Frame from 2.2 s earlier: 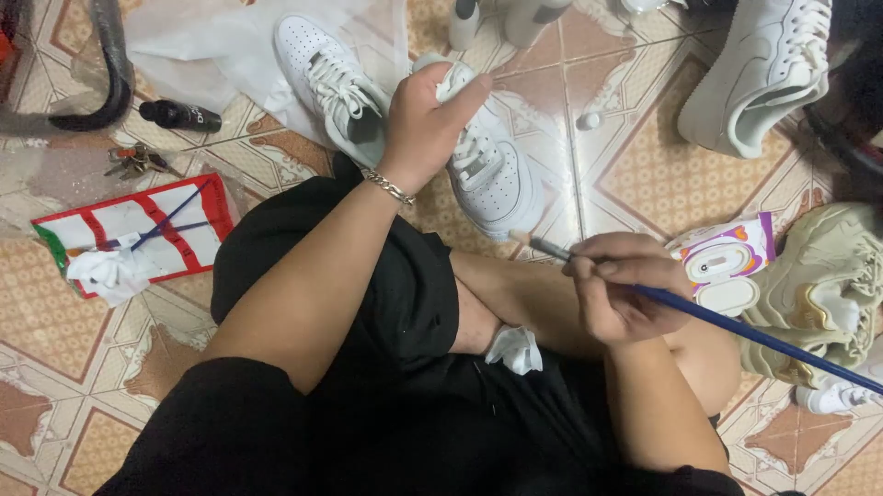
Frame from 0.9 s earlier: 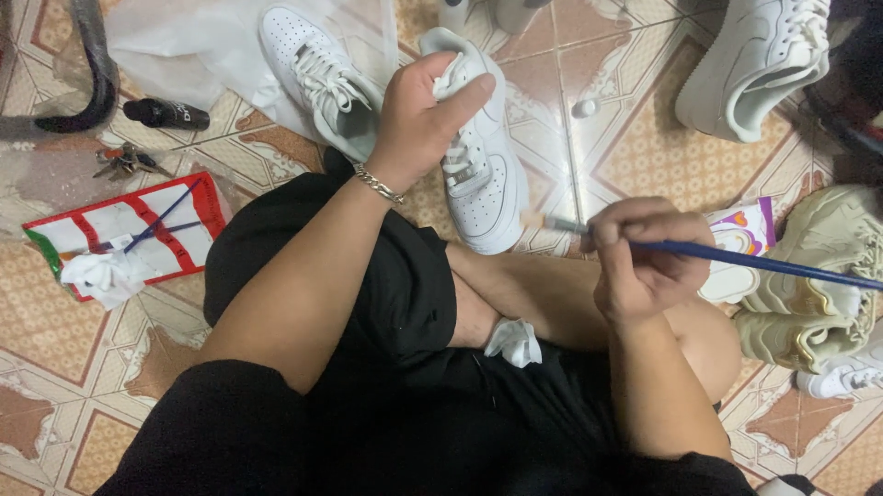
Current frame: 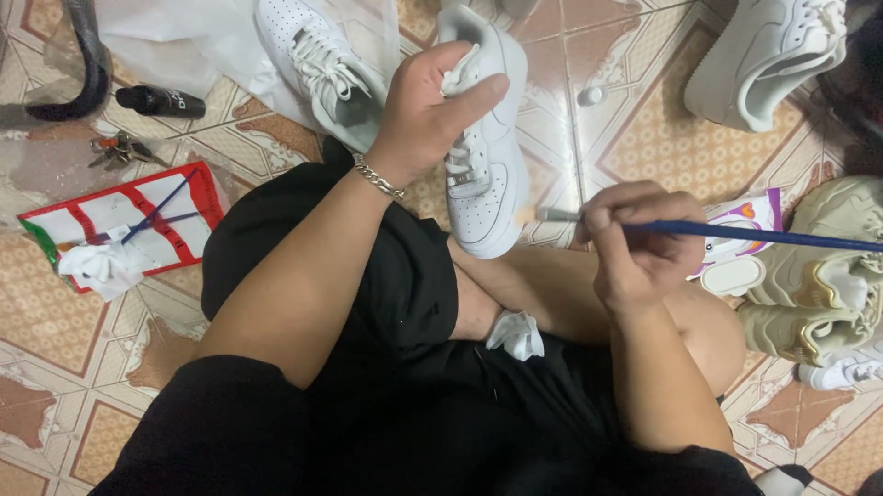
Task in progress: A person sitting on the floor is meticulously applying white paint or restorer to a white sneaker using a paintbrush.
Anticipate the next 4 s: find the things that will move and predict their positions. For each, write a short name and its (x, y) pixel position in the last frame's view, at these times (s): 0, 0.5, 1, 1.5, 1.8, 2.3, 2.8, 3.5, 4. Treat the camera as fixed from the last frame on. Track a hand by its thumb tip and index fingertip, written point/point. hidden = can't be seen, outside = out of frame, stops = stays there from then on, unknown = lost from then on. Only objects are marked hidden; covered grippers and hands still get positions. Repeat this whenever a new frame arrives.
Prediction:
white low-top sneaker: (483, 135) (489, 143) (488, 156) (491, 162) (490, 165) (487, 166) (481, 173) stops
long blue flat paintbrush: (704, 230) (686, 247) (566, 243) (572, 244) (583, 227) (563, 234) (541, 236) (563, 234) (537, 233)
left hand: (498, 88)/(496, 84) (491, 104)/(503, 84) (489, 118)/(503, 94) (500, 125)/(512, 92) (501, 128)/(511, 88) (512, 130)/(521, 89) (514, 136)/(507, 124) (511, 134)/(506, 121) (515, 138)/(507, 108)
right hand: (597, 215)/(633, 218) (623, 200)/(639, 196) (507, 251)/(508, 219) (511, 252)/(508, 234) (524, 225)/(524, 206) (509, 238)/(510, 232) (498, 233)/(505, 228) (507, 240)/(507, 229) (501, 230)/(500, 220)

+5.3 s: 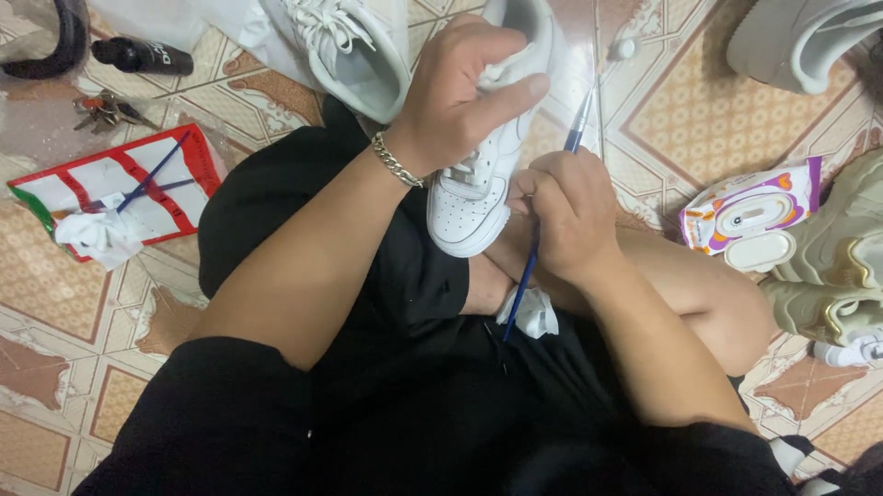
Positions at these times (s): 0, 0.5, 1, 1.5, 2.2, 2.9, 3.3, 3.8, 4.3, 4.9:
white low-top sneaker: (494, 131) (501, 128) (495, 127) (494, 119) (488, 129) (492, 138) (500, 127) (516, 100) (518, 100) (516, 92)
long blue flat paintbrush: (555, 190) (602, 188) (563, 191) (594, 202) (556, 201) (532, 201) (638, 191) (855, 135) (771, 68) (761, 68)
left hand: (535, 89)/(523, 67) (533, 85)/(524, 58) (539, 85)/(524, 67) (538, 58)/(510, 52) (543, 72)/(513, 70) (556, 91)/(509, 95) (548, 79)/(526, 64) (509, 44)/(539, 15) (497, 9)/(509, 37) (489, 3)/(510, 20)
right hand: (515, 190)/(520, 183) (558, 170)/(563, 168) (521, 188)/(519, 182) (538, 212)/(537, 201) (529, 215)/(510, 202) (511, 215)/(500, 204) (575, 201)/(574, 204) (831, 93)/(811, 51) (696, 41)/(709, 42) (695, 39)/(707, 47)

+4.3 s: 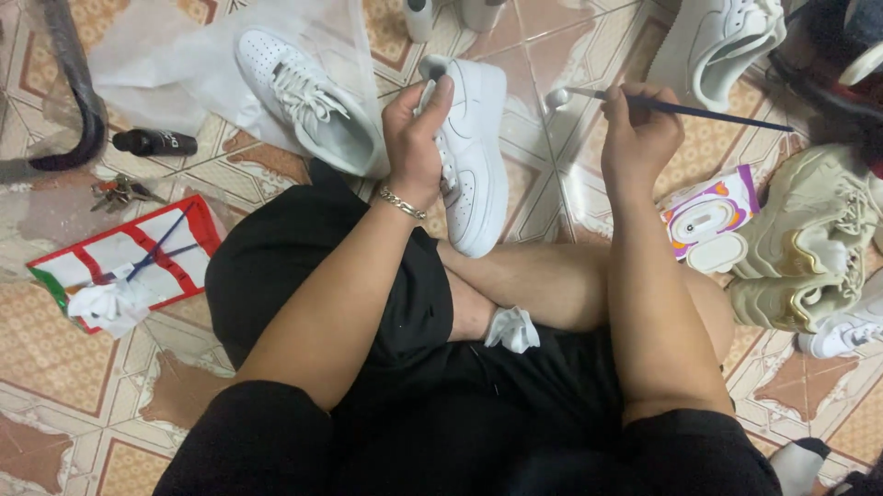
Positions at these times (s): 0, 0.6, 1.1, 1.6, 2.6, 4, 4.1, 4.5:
white low-top sneaker: (472, 152) (469, 146) (453, 129) (449, 130) (446, 131) (456, 135) stops
long blue flat paintbrush: (676, 109) (669, 110) (690, 148) (659, 194) (617, 302) (597, 303) (638, 272) (631, 276)
left hand: (443, 86)/(457, 105) (438, 82)/(456, 93) (423, 63)/(445, 70) (419, 63)/(438, 75) (412, 63)/(434, 76) (437, 74)/(455, 78) (444, 79)/(462, 83) (442, 82)/(462, 85)
right hand: (613, 95)/(623, 95) (613, 94)/(623, 99) (634, 129)/(667, 113) (586, 178)/(618, 176) (525, 263)/(530, 265) (503, 282)/(517, 290) (518, 245)/(542, 242) (518, 259)/(538, 254)

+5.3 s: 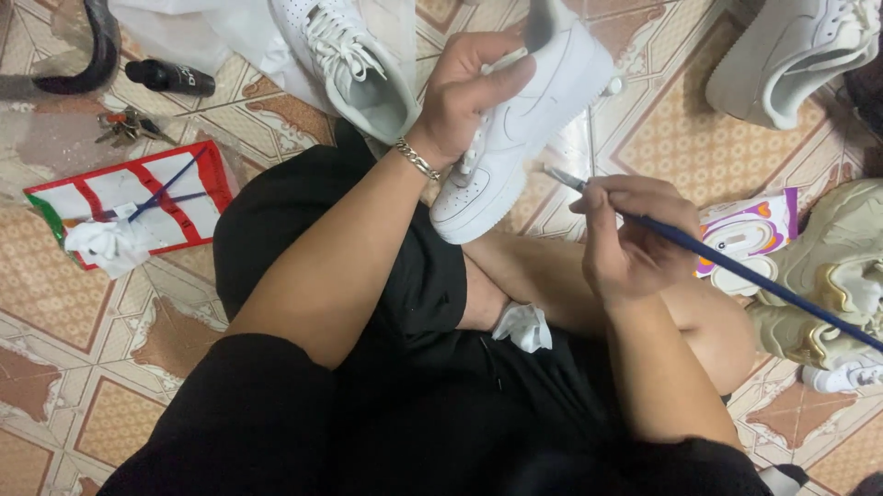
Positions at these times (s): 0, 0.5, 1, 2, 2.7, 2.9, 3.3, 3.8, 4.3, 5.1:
long blue flat paintbrush: (706, 252) (705, 262) (704, 243) (738, 109) (803, 172) (743, 195) (724, 234) (743, 228) (742, 236) (739, 241)
left hand: (521, 69)/(544, 49) (525, 68)/(548, 53) (531, 74)/(561, 50) (519, 35)/(511, 81) (506, 43)/(533, 35) (506, 43)/(533, 25) (502, 48)/(530, 48) (503, 54)/(530, 41) (504, 53)/(536, 42) (506, 52)/(538, 44)
right hand: (594, 191)/(630, 202) (582, 217)/(613, 222) (585, 203)/(620, 212) (666, 89)/(678, 88) (718, 128)/(739, 138) (632, 174)/(665, 179) (619, 172)/(656, 182) (620, 177)/(654, 185) (637, 169)/(670, 182) (631, 165)/(665, 180)

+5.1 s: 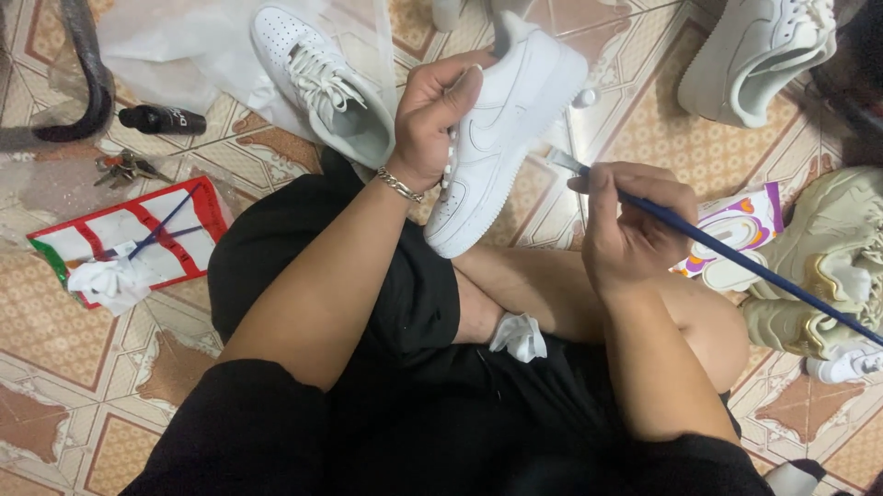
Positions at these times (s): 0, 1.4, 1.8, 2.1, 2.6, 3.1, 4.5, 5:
long blue flat paintbrush: (706, 240) (666, 269) (688, 228) (665, 260) (668, 270) (691, 230) (701, 216) (714, 225)
right hand: (599, 175)/(631, 187) (570, 193)/(590, 207) (584, 187)/(615, 192) (548, 244)/(576, 240) (554, 248)/(583, 245) (585, 196)/(613, 203) (596, 176)/(624, 184) (598, 178)/(623, 185)

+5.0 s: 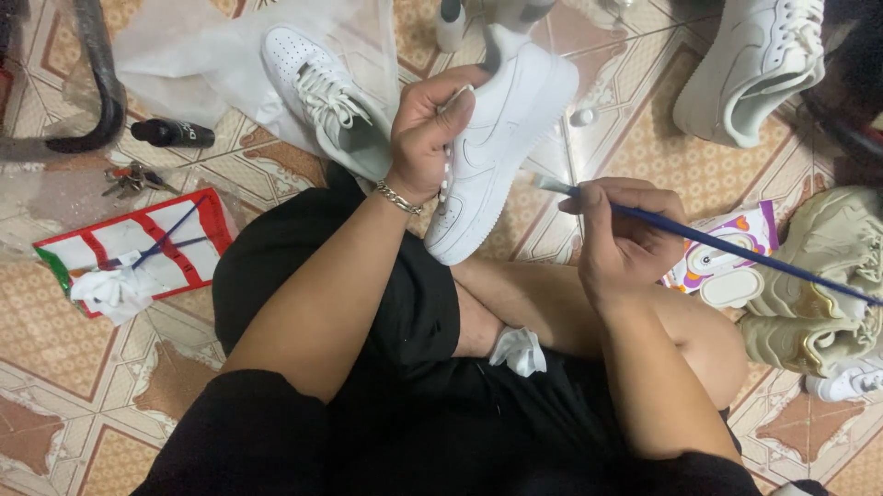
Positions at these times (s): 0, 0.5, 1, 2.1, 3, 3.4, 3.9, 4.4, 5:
white low-top sneaker: (497, 141) (492, 152) (494, 157) (495, 164) (500, 163) (498, 163) (492, 155) stops
long blue flat paintbrush: (704, 238) (685, 258) (646, 266) (702, 131) (698, 134) (693, 137) (752, 155) (708, 199) (648, 276)
left hand: (470, 101)/(494, 85) (476, 93)/(499, 110) (481, 95)/(499, 109) (456, 76)/(488, 111) (455, 75)/(489, 118) (448, 72)/(484, 115) (457, 73)/(482, 95) (452, 73)/(473, 120) (450, 73)/(472, 119)
right hand: (592, 193)/(616, 200) (564, 204)/(587, 217) (545, 234)/(562, 241) (635, 108)/(645, 115) (631, 112)/(640, 119) (628, 116)/(635, 122) (691, 123)/(725, 128) (593, 168)/(627, 176) (526, 215)/(543, 229)

